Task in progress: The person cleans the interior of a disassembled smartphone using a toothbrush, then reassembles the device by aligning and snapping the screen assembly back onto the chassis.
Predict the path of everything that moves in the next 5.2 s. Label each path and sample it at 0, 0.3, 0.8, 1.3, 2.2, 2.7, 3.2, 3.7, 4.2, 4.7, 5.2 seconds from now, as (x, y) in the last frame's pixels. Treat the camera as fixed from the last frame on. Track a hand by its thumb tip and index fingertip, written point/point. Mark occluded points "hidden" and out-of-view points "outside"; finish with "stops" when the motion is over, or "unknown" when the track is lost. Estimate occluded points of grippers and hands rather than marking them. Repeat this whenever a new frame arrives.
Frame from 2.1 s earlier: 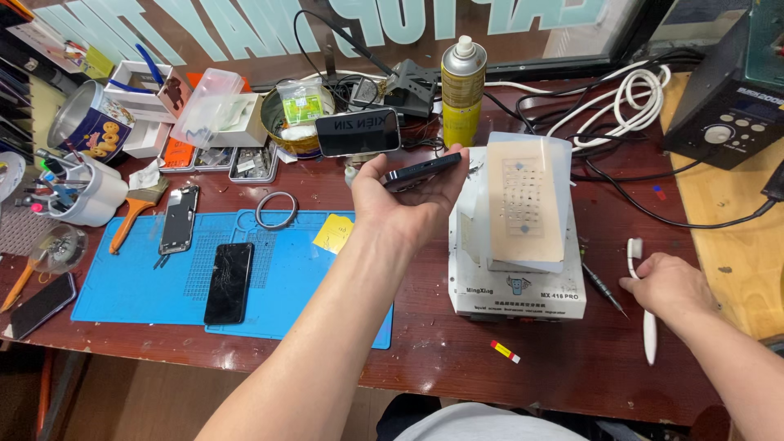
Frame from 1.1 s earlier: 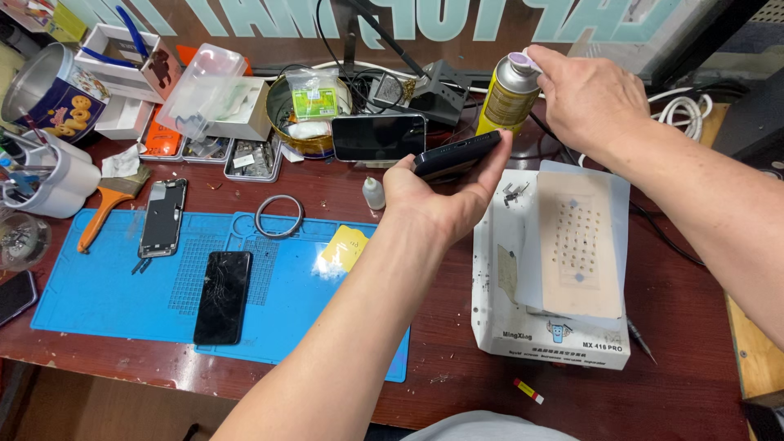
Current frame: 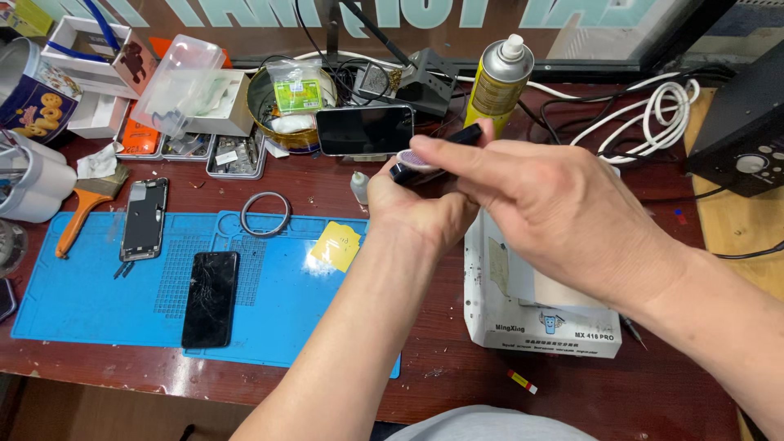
blue iPhone chassis without screen: (431, 162) (436, 168) (439, 184) (449, 175) (452, 175) (439, 177) (424, 158) (422, 162) (422, 179) (426, 185) (413, 186)
white and purple toothbrush: (436, 168) (444, 166) (439, 185) (599, 61) (534, 148) (517, 143) (524, 52) (530, 54) (432, 168) (423, 176) (406, 169)
left hand: (414, 144)/(463, 114) (423, 148)/(471, 123) (430, 157)/(482, 132) (428, 175)/(473, 146) (428, 175)/(465, 141) (400, 173)/(449, 151) (400, 163)/(441, 129) (403, 162)/(445, 130) (395, 174)/(433, 150) (395, 165)/(455, 136) (386, 166)/(419, 138)
right hand: (478, 190)/(439, 147) (477, 168)/(404, 117) (472, 180)/(404, 137) (613, 98)/(591, 46) (539, 176)/(501, 111) (538, 171)/(493, 123) (531, 67)/(527, 44) (534, 77)/(527, 61) (487, 168)/(416, 127) (484, 188)/(422, 133) (480, 199)/(424, 155)

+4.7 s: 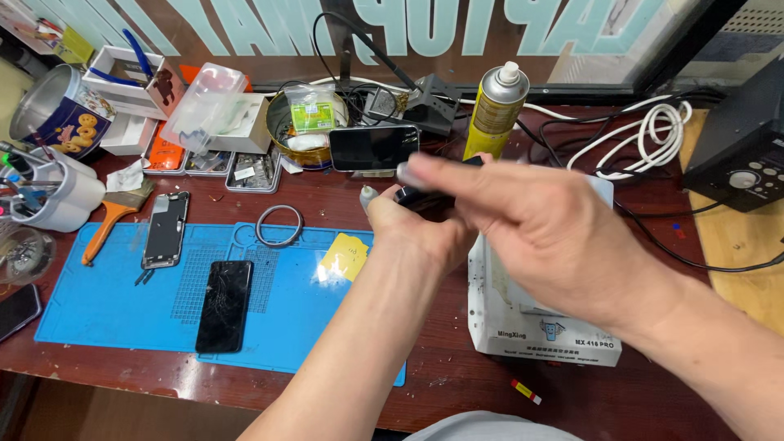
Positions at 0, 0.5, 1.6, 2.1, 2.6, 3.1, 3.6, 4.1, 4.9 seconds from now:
blue iPhone chassis without screen: (428, 195) (415, 195) (437, 184) (446, 185) (438, 184) (439, 167) (440, 160) (443, 167) (443, 187)
white and purple toothbrush: (423, 180) (407, 174) (521, 135) (559, 139) (605, 88) (519, 75) (519, 80) (522, 72) (460, 160)
left hand: (398, 176)/(454, 149) (390, 177)/(420, 151) (419, 177)/(461, 152) (423, 179)/(468, 156) (417, 183)/(461, 160) (412, 168)/(459, 139) (417, 158)/(461, 130) (427, 163)/(467, 134) (419, 176)/(458, 143)
right hand: (477, 191)/(421, 143) (473, 201)/(423, 162) (532, 165)/(495, 109) (550, 161)/(516, 113) (606, 117)/(599, 62) (523, 87)/(513, 56) (521, 89)/(509, 63) (528, 85)/(516, 57) (512, 196)/(464, 139)

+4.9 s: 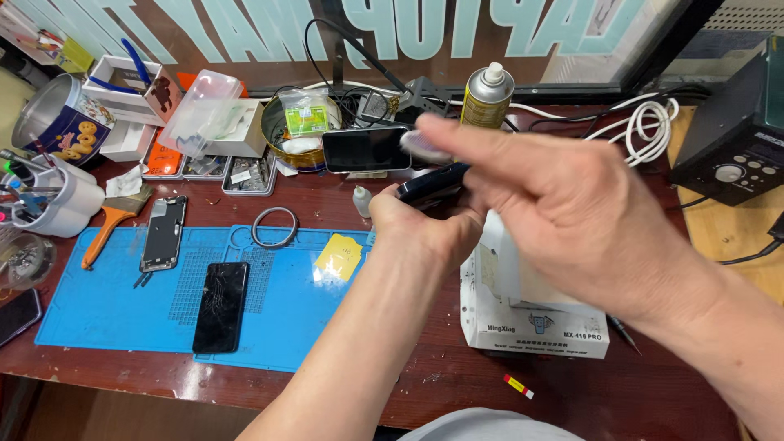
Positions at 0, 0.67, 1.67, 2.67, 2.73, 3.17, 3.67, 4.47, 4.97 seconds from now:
blue iPhone chassis without screen: (434, 185) (439, 188) (427, 204) (461, 198) (460, 197) (438, 191) (428, 190) (436, 190) (439, 188)
white and purple toothbrush: (441, 154) (469, 173) (419, 199) (581, 208) (581, 208) (557, 209) (541, 205) (552, 209) (551, 209)
left hand: (410, 175)/(447, 142) (416, 175)/(446, 148) (408, 186)/(450, 166) (431, 186)/(484, 163) (426, 187)/(482, 166) (403, 182)/(468, 163) (390, 181)/(454, 165) (383, 175)/(472, 168) (387, 167)/(470, 160)
right hand: (492, 188)/(444, 134) (497, 184)/(448, 145) (492, 194)/(440, 154) (568, 162)/(535, 139) (567, 161)/(533, 141) (540, 160)/(506, 157) (525, 157)/(489, 148) (533, 157)/(497, 155) (535, 160)/(495, 157)

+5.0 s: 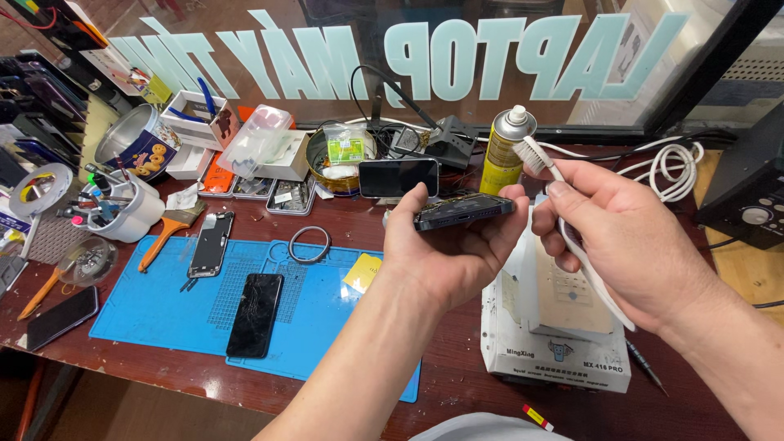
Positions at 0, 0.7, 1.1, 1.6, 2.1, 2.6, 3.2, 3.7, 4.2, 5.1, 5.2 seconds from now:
blue iPhone chassis without screen: (464, 212) (464, 213) (463, 214) (462, 218) (463, 217) (462, 217) (460, 158) (563, 159) (573, 160) (479, 192) (465, 195)
white and purple toothbrush: (570, 235) (568, 238) (569, 239) (566, 245) (566, 248) (565, 251) (552, 209) (603, 288) (610, 290) (546, 203) (529, 205)
left hand: (417, 190)/(494, 188) (418, 192)/(495, 191) (419, 195)/(493, 194) (416, 202)/(473, 201) (418, 201)/(469, 202) (411, 196)/(486, 199) (486, 147)/(499, 168) (419, 128)/(462, 175) (429, 126)/(468, 173) (436, 146)/(509, 172) (417, 154)/(494, 184)
right hand: (555, 189)/(518, 185) (555, 192)/(518, 190) (554, 193)/(519, 190) (549, 199)/(516, 193) (544, 199)/(514, 196) (545, 203)/(515, 199) (497, 238)/(521, 161) (635, 156)/(544, 178) (650, 162)/(551, 177) (492, 233)/(493, 172) (470, 245)/(487, 169)

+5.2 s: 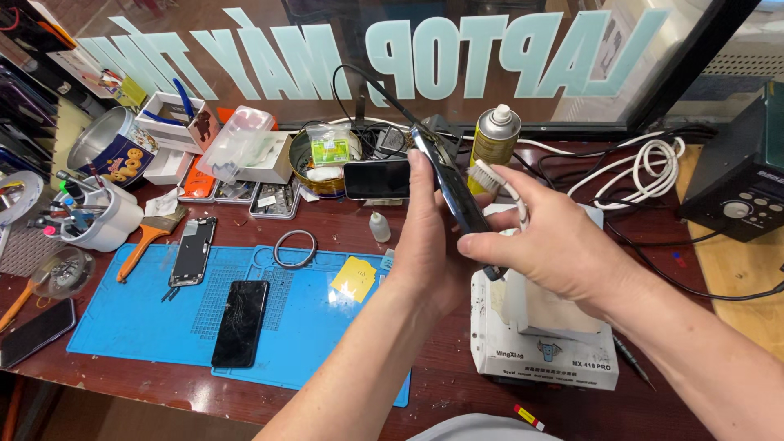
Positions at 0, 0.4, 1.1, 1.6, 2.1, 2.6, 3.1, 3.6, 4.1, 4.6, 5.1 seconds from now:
blue iPhone chassis without screen: (456, 198) (418, 207) (421, 183) (425, 186) (449, 201) (459, 212) (452, 216) (439, 225) (440, 225) (446, 223) (444, 230)
white and purple toothbrush: (521, 208) (530, 119) (517, 126) (533, 115) (474, 153) (529, 161) (534, 179) (485, 220) (524, 187) (530, 197) (463, 246)
left hand: (407, 157)/(485, 186) (346, 172)/(435, 175) (393, 183)/(441, 157) (401, 188)/(440, 158) (419, 188)/(456, 159) (427, 201)/(464, 173) (423, 208)/(468, 184) (425, 210)/(464, 190) (405, 228)/(459, 208) (413, 216)/(458, 200) (403, 223)/(452, 201)
right hand: (462, 250)/(478, 171) (527, 124)/(515, 104) (524, 134)/(516, 110) (537, 141)/(529, 85) (492, 200)/(453, 123) (517, 201)/(478, 133) (533, 207)/(502, 149) (534, 220)/(508, 156) (526, 217)/(499, 156) (522, 221)/(498, 163) (506, 260)/(473, 208)

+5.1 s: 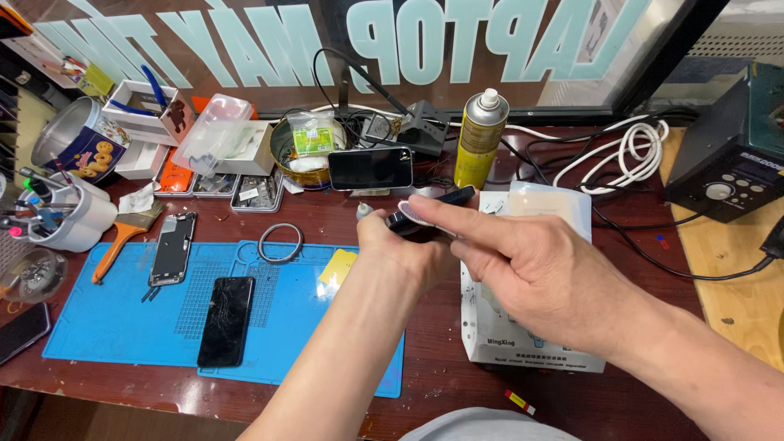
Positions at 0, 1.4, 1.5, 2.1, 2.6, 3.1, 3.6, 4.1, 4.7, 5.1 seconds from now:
blue iPhone chassis without screen: (429, 214) (445, 195) (445, 199) (439, 213) (424, 204) (420, 202) (418, 199) (418, 207) (420, 204) (414, 209)
white and purple toothbrush: (447, 230) (573, 169) (565, 175) (494, 192) (486, 177) (503, 173) (461, 178) (455, 200) (500, 161) (469, 209)
left hand: (387, 209)/(435, 185) (420, 188)/(465, 160) (417, 196)/(459, 167) (376, 205)/(435, 180) (376, 172)/(412, 152) (379, 173)/(421, 148) (383, 178)/(414, 156) (390, 183)/(417, 160) (375, 196)/(426, 166) (386, 194)/(422, 169)
right hand: (491, 243)/(456, 191) (570, 199)/(555, 141) (568, 204)/(553, 147) (484, 220)/(449, 168) (494, 223)/(464, 178) (497, 214)/(466, 162) (472, 205)/(430, 153) (475, 211)/(438, 167) (488, 198)/(453, 153) (505, 215)/(472, 163)

